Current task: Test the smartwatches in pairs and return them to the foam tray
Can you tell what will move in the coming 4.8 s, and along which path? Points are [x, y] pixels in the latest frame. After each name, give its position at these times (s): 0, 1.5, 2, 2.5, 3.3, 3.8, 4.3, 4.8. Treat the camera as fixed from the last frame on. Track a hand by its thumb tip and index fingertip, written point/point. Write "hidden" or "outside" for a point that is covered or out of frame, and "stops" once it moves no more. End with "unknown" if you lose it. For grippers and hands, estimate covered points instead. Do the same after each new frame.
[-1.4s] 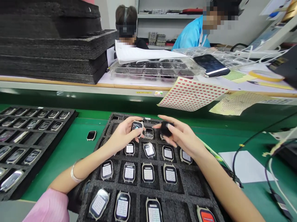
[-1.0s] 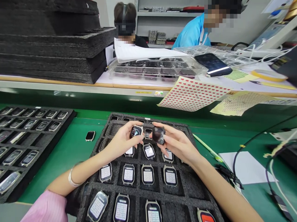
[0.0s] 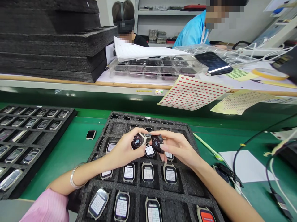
silver smartwatch: [138, 141] [137, 141] [137, 140] [139, 138] [140, 140] [138, 142] [135, 140] [121, 129]
black smartwatch: [157, 143] [158, 142] [160, 142] [156, 142] [160, 140] [169, 147] [181, 137] [181, 136]
left hand: [144, 146]/[149, 134] [144, 144]/[148, 134] [143, 144]/[147, 131] [144, 143]/[146, 128] [141, 142]/[146, 132] [141, 144]/[143, 135] [141, 138]/[141, 133] [129, 132]/[127, 120]
right hand: [161, 146]/[151, 133] [161, 144]/[152, 132] [163, 144]/[154, 131] [162, 142]/[151, 131] [158, 140]/[152, 126] [168, 153]/[163, 135] [179, 139]/[175, 128] [162, 133]/[165, 131]

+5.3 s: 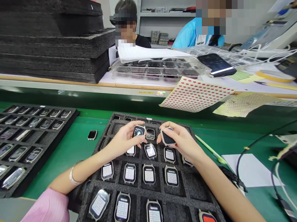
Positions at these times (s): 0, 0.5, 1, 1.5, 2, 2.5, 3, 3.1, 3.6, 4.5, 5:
silver smartwatch: [139, 133] [138, 135] [137, 141] [137, 143] [137, 145] [136, 143] [136, 143] [136, 142] [136, 142] [140, 140] [137, 140]
silver smartwatch: [168, 136] [155, 137] [161, 140] [161, 144] [159, 143] [160, 143] [159, 143] [160, 143] [159, 144] [158, 142] [159, 141]
left hand: [148, 136]/[146, 123] [145, 137]/[144, 126] [145, 147]/[146, 134] [143, 147]/[147, 135] [142, 149]/[146, 139] [143, 148]/[146, 137] [142, 146]/[145, 136] [142, 146]/[145, 136] [142, 146]/[145, 135] [143, 142]/[146, 133] [140, 143]/[142, 133]
right hand: [161, 126]/[161, 130] [159, 138]/[150, 125] [166, 141]/[155, 127] [166, 145]/[154, 133] [164, 145]/[152, 132] [163, 145]/[152, 132] [163, 143]/[151, 131] [163, 143]/[152, 131] [164, 143]/[152, 131] [159, 141]/[152, 129] [158, 149]/[154, 129]

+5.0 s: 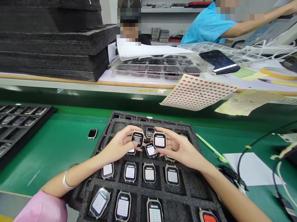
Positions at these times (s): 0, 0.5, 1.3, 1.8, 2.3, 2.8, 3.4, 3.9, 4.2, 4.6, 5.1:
silver smartwatch: [137, 139] [133, 139] [128, 126] [131, 134] [131, 138] [131, 139] [131, 138] [131, 138] [130, 139] [131, 136] [133, 136]
silver smartwatch: [160, 140] [166, 134] hidden hidden hidden hidden hidden hidden hidden hidden hidden
silver smartwatch: [150, 132] [150, 132] [149, 127] [152, 135] [152, 138] [150, 138] [150, 138] [149, 138] [152, 138] [150, 139] [150, 136]
left hand: [141, 142]/[142, 132] [138, 137]/[137, 131] [136, 129]/[133, 116] [139, 138]/[140, 125] [137, 143]/[141, 132] [137, 144]/[141, 134] [137, 142]/[141, 131] [136, 141]/[140, 131] [135, 142]/[140, 130] [137, 142]/[139, 127] [134, 138]/[139, 126]
right hand: [159, 148]/[155, 128] [160, 136]/[155, 127] [150, 124]/[144, 117] [156, 133]/[146, 125] [156, 138]/[146, 128] [154, 139]/[145, 129] [154, 139]/[145, 129] [153, 139]/[145, 130] [156, 140]/[147, 127] [154, 138]/[144, 128] [151, 136]/[145, 125]

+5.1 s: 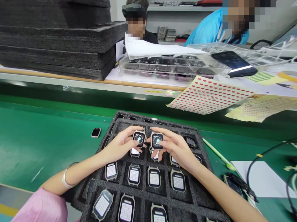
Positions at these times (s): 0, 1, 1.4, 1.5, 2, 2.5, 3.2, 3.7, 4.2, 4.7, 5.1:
silver smartwatch: [139, 139] [136, 138] [134, 138] [133, 139] [129, 136] [127, 134] [129, 142] [129, 146] [129, 146] [133, 146] [132, 144]
silver smartwatch: [157, 141] [155, 134] hidden hidden hidden hidden hidden [152, 132] stops
silver smartwatch: hidden hidden [144, 130] [144, 130] [142, 131] [149, 138] [152, 144] [152, 147] stops
left hand: [140, 142]/[145, 129] [139, 140]/[141, 130] [139, 136]/[140, 131] [138, 136]/[139, 131] [136, 140]/[135, 127] [134, 137]/[134, 124] [137, 147]/[140, 135] [136, 150]/[141, 140] [136, 151]/[141, 138] [138, 149]/[144, 139] [138, 148]/[142, 137]
right hand: [158, 141]/[151, 128] [153, 139]/[150, 127] [142, 131]/[144, 132] [141, 131]/[143, 131] [134, 132]/[138, 133] [154, 136]/[144, 125] [157, 144]/[147, 130] [157, 148]/[146, 135] stops

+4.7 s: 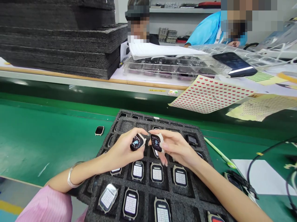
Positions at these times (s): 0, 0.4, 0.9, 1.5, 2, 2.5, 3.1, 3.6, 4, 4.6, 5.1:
silver smartwatch: [137, 142] [137, 141] [137, 142] [137, 136] [137, 137] [136, 139] [138, 142] [141, 141] [142, 140] [145, 139] [146, 141]
silver smartwatch: [157, 142] [157, 142] [159, 144] [159, 140] [158, 140] [158, 143] [160, 144] [175, 151] [177, 149] [172, 143] [173, 144]
left hand: [143, 146]/[148, 136] [143, 144]/[147, 134] [142, 145]/[146, 134] [139, 138]/[143, 127] [143, 142]/[144, 127] [142, 145]/[145, 133] [144, 146]/[148, 135] unknown
right hand: [161, 143]/[150, 132] [160, 143]/[150, 131] [164, 146]/[153, 130] [159, 141]/[152, 129] [161, 140]/[152, 126] [162, 145]/[151, 132] [164, 146]/[155, 133] [185, 162]/[160, 133] [184, 159]/[163, 133] [176, 146]/[163, 131] [177, 148]/[163, 131]

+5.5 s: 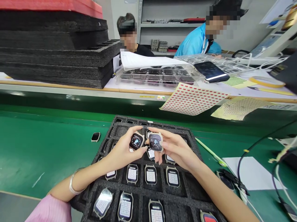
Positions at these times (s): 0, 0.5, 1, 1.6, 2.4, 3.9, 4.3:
silver smartwatch: [136, 141] [137, 143] [137, 143] [136, 141] [129, 142] [132, 146] [132, 146]
silver smartwatch: [155, 142] [158, 144] [159, 146] [161, 146] [161, 149] [158, 148] [158, 148]
left hand: [144, 146]/[144, 130] [137, 144]/[141, 134] [139, 146]/[142, 135] [140, 141]/[141, 133] [138, 147]/[137, 137] [137, 150]/[137, 143] [137, 150]/[136, 142]

